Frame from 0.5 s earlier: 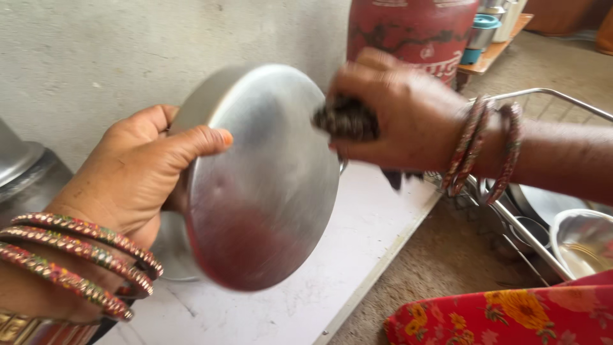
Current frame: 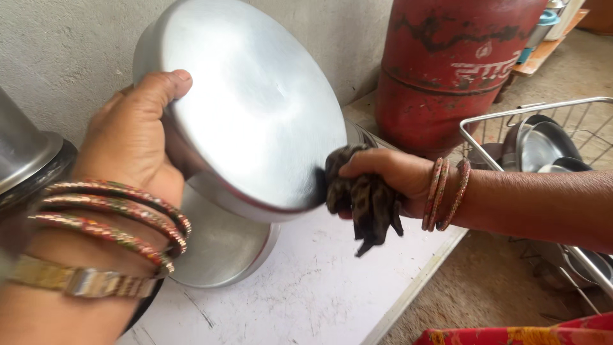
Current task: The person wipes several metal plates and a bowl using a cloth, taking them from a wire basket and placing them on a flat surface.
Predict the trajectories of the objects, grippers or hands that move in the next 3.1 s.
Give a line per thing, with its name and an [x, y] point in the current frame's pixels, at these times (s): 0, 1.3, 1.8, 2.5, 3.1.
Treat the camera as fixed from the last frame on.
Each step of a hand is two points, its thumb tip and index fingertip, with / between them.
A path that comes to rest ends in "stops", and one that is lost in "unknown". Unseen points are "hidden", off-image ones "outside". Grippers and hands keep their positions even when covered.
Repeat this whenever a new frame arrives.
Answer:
round steel plate: [245, 110] [246, 136] [243, 130] [235, 132] [232, 133]
dark patterned cloth: [362, 195] [329, 140] [322, 129] [310, 129] [309, 132]
left hand: [179, 77]/[179, 78] [199, 140]/[196, 142] [201, 135]/[203, 141] [185, 139]/[189, 175] [187, 147]/[198, 184]
right hand: [343, 175]/[334, 188] [316, 121]/[311, 131] [311, 110]/[305, 119] [299, 110]/[296, 120] [296, 112]/[293, 122]

